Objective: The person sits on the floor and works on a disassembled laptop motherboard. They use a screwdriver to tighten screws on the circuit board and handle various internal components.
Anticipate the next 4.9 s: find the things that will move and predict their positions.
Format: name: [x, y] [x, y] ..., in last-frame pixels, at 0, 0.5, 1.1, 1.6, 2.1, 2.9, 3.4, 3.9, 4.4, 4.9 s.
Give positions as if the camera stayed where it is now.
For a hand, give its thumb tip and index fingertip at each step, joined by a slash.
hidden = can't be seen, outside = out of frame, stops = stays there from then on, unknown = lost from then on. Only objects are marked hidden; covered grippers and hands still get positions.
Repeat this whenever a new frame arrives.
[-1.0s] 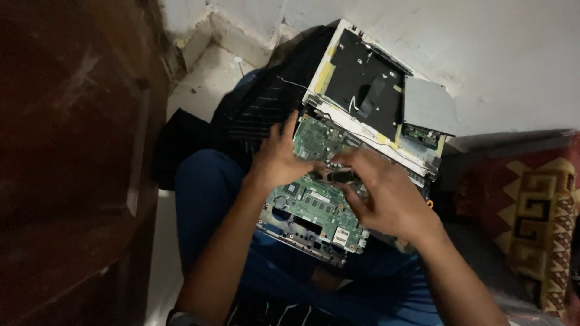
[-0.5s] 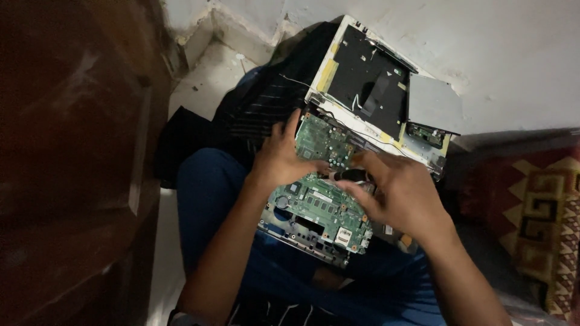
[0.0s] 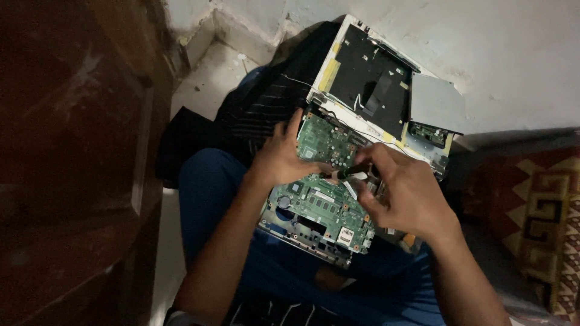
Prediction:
black and white screwdriver: [353, 170] [351, 173] [350, 173] [351, 176] [351, 173] [351, 174] [364, 172] [435, 205] [466, 228] [473, 227]
left hand: [333, 169]/[297, 109] [332, 170]/[296, 109] [330, 170]/[296, 109] [331, 171]/[296, 109] [330, 172]/[296, 109] [331, 170]/[295, 108] [326, 172]/[295, 109] [333, 172]/[307, 120] [418, 233]/[421, 218] [424, 229]/[419, 226]
right hand: [354, 188]/[358, 164] [352, 183]/[357, 166] [346, 181]/[353, 167] [342, 184]/[349, 166] [352, 191]/[352, 166] [350, 182]/[357, 164] [364, 180]/[374, 162] [442, 197]/[448, 192] [471, 221]/[477, 217] [480, 222]/[486, 220]

